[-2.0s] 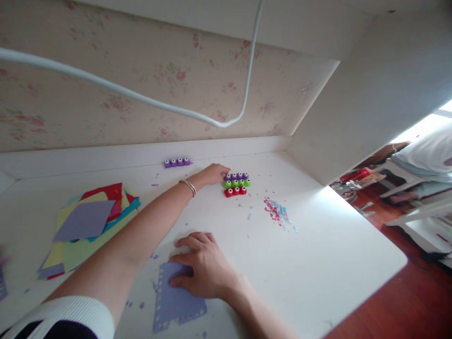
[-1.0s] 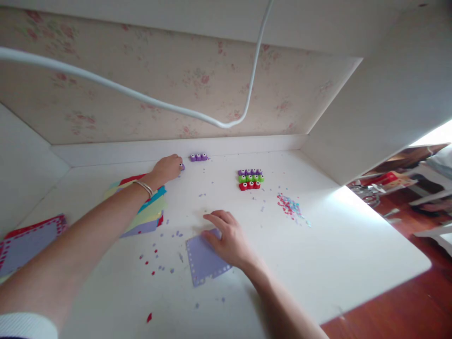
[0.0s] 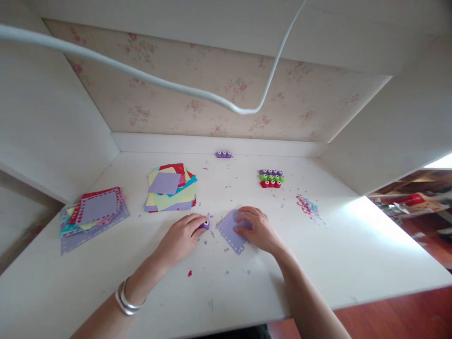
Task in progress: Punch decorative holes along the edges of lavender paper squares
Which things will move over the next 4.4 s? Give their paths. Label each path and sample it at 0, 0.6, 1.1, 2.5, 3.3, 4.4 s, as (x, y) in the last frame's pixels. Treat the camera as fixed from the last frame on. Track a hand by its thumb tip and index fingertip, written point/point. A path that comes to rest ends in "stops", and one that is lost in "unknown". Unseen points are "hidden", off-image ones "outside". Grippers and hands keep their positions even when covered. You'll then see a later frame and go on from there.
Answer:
lavender paper square with punched edges: (234, 230) (236, 228) (234, 219) (225, 208) (226, 208) (223, 211)
right hand: (238, 227)/(236, 219) (239, 229)/(239, 213) (237, 236)/(228, 232) (232, 227)/(230, 218) stops

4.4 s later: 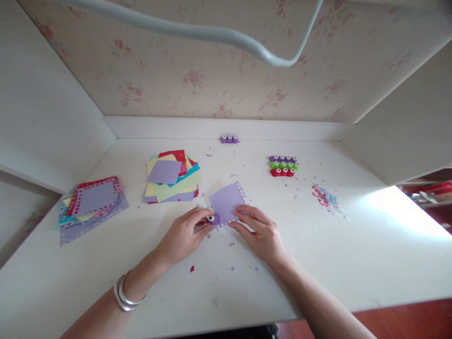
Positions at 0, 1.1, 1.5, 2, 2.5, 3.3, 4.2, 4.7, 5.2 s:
lavender paper square with punched edges: (227, 203) (224, 210) (224, 210) (224, 209) (226, 210) (227, 211) (237, 205) stops
small purple craft punch: (214, 218) (215, 223) (215, 224) (216, 224) (214, 218) (211, 226) (255, 160) (274, 150) (290, 153)
left hand: (212, 225)/(215, 216) (213, 230)/(220, 219) (214, 230)/(221, 220) (216, 224)/(219, 218) (219, 221)/(218, 222) (215, 235)/(217, 223) (253, 160)/(259, 160) (270, 149)/(274, 151) (287, 150)/(295, 152)

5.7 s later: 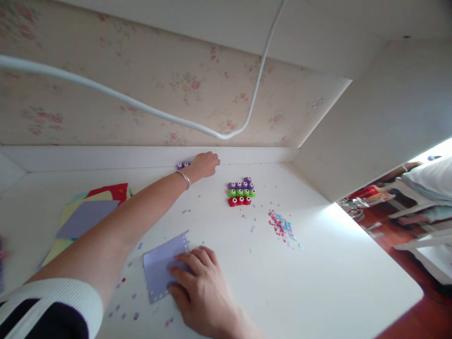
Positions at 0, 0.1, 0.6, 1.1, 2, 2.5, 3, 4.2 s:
lavender paper square with punched edges: (166, 266) (165, 267) (176, 266) (202, 235) (167, 247) (168, 249) (167, 251) (163, 260)
small purple craft punch: (195, 166) (196, 166) (198, 166) (159, 221) (134, 269) (135, 271) (136, 271) (137, 277)
left hand: (212, 167)/(219, 166) (200, 168)/(207, 166) (195, 168)/(197, 170) (160, 221)/(165, 215) (135, 274)/(144, 259) (137, 277)/(146, 260) (139, 276)/(148, 259) (136, 277)/(148, 265)
right hand: (173, 288)/(168, 274) (178, 282)/(171, 265) (193, 267)/(189, 255) (206, 245)/(209, 242) (169, 257)/(172, 266) (172, 261)/(173, 271) (171, 263)/(172, 274) (168, 274)/(165, 256)

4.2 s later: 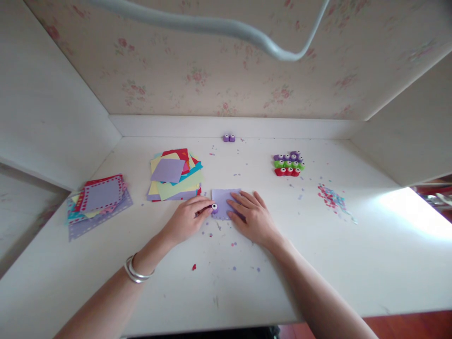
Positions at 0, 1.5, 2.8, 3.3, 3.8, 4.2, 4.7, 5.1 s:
lavender paper square with punched edges: (225, 204) (231, 205) (231, 205) (231, 205) (231, 205) (230, 204) (243, 196) (247, 192)
small purple craft punch: (214, 208) (202, 203) (292, 150) (290, 152) stops
small purple craft punch: (232, 137) (232, 137) (232, 137) (232, 137) (227, 148) (222, 158) (216, 172) (220, 196)
left hand: (212, 209)/(217, 204) (208, 202)/(208, 203) (291, 150)/(296, 148) (280, 140)/(285, 139) (236, 140)/(236, 140) (237, 144)/(233, 144) (216, 175)/(219, 174) (219, 200)/(222, 193)
right hand: (232, 214)/(227, 202) (234, 213)/(228, 203) (236, 210)/(232, 202) (237, 209)/(233, 200) (238, 206)/(239, 190) (241, 204)/(243, 190) (254, 196)/(258, 183) (256, 192)/(264, 177)

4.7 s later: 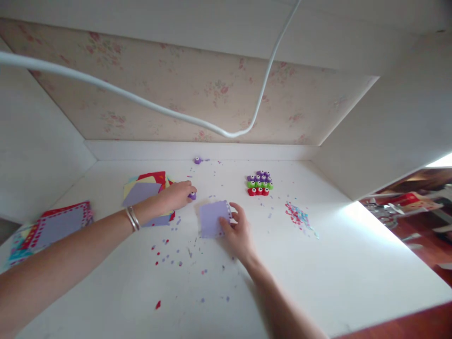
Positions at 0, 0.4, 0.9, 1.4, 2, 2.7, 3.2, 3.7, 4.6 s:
lavender paper square with punched edges: (215, 218) (219, 214) (214, 217) (213, 219) (209, 224) stops
small purple craft punch: (192, 195) (192, 220) (194, 222) (194, 223) (195, 224) stops
left hand: (190, 198)/(195, 196) (190, 224)/(194, 217) (191, 227)/(196, 219) (192, 228)/(197, 219) (191, 227)/(197, 220) (193, 228)/(198, 223) (194, 231)/(198, 223) (193, 232)/(198, 223) (196, 222)/(200, 225)
right hand: (223, 219)/(229, 205) (225, 214)/(234, 199) (220, 218)/(227, 200) (219, 220)/(226, 202) (216, 226)/(215, 210) (212, 231)/(207, 222) stops

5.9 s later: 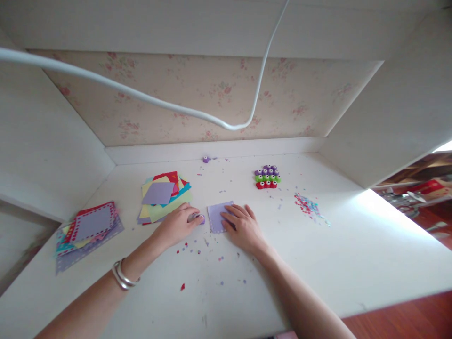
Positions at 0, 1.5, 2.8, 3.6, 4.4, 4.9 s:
lavender paper square with punched edges: (220, 217) (220, 217) (220, 217) (230, 214) (224, 215) (224, 216)
small purple craft punch: (200, 219) (262, 164) (263, 167) stops
small purple craft punch: (206, 159) (206, 159) (207, 159) (205, 208) (207, 221) (209, 222)
left hand: (202, 216)/(201, 216) (261, 165)/(265, 163) (207, 162)/(212, 158) (205, 211)/(209, 207) (205, 224)/(209, 215) (206, 226)/(211, 217)
right hand: (225, 222)/(220, 215) (228, 215)/(224, 210) (229, 213)/(228, 202) (236, 213)/(243, 201) (229, 210)/(230, 207) (229, 211)/(230, 207)

